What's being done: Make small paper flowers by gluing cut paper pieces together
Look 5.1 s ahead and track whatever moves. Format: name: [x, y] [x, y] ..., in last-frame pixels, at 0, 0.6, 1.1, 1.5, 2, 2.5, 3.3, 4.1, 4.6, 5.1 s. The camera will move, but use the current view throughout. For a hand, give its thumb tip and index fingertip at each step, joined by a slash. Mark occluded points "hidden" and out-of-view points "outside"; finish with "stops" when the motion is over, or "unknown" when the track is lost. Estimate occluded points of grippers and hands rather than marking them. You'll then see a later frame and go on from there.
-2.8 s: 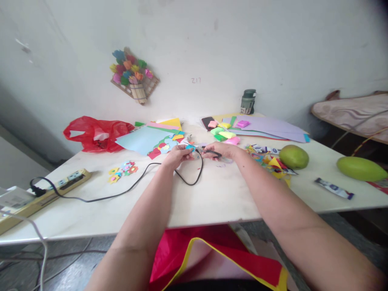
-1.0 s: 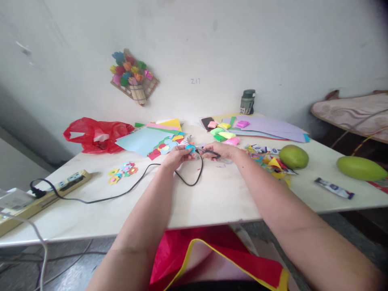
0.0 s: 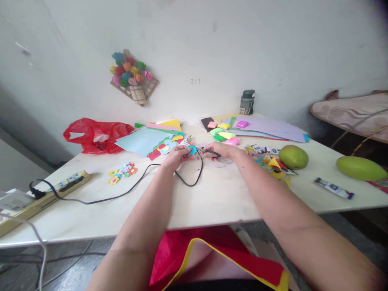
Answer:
black-handled scissors: [205, 151] [205, 151] [205, 150] [205, 150] [205, 151] [205, 149] [204, 142] [203, 140] [204, 142] [203, 149]
left hand: [192, 149]/[191, 151] [193, 149]/[191, 150] [193, 149]/[191, 151] [193, 150]/[190, 151] [193, 149]/[191, 151] [194, 150]/[191, 150] [196, 152]/[192, 153] [199, 156]/[194, 156] [193, 147]/[191, 150] [190, 146]/[188, 148]
right hand: [201, 157]/[202, 158] [201, 157]/[203, 158] [200, 157]/[203, 158] [201, 157]/[203, 158] [201, 155]/[205, 158] [200, 155]/[204, 155] [200, 152]/[200, 145] [200, 150]/[198, 142] [198, 152]/[200, 147] [201, 155]/[204, 156]

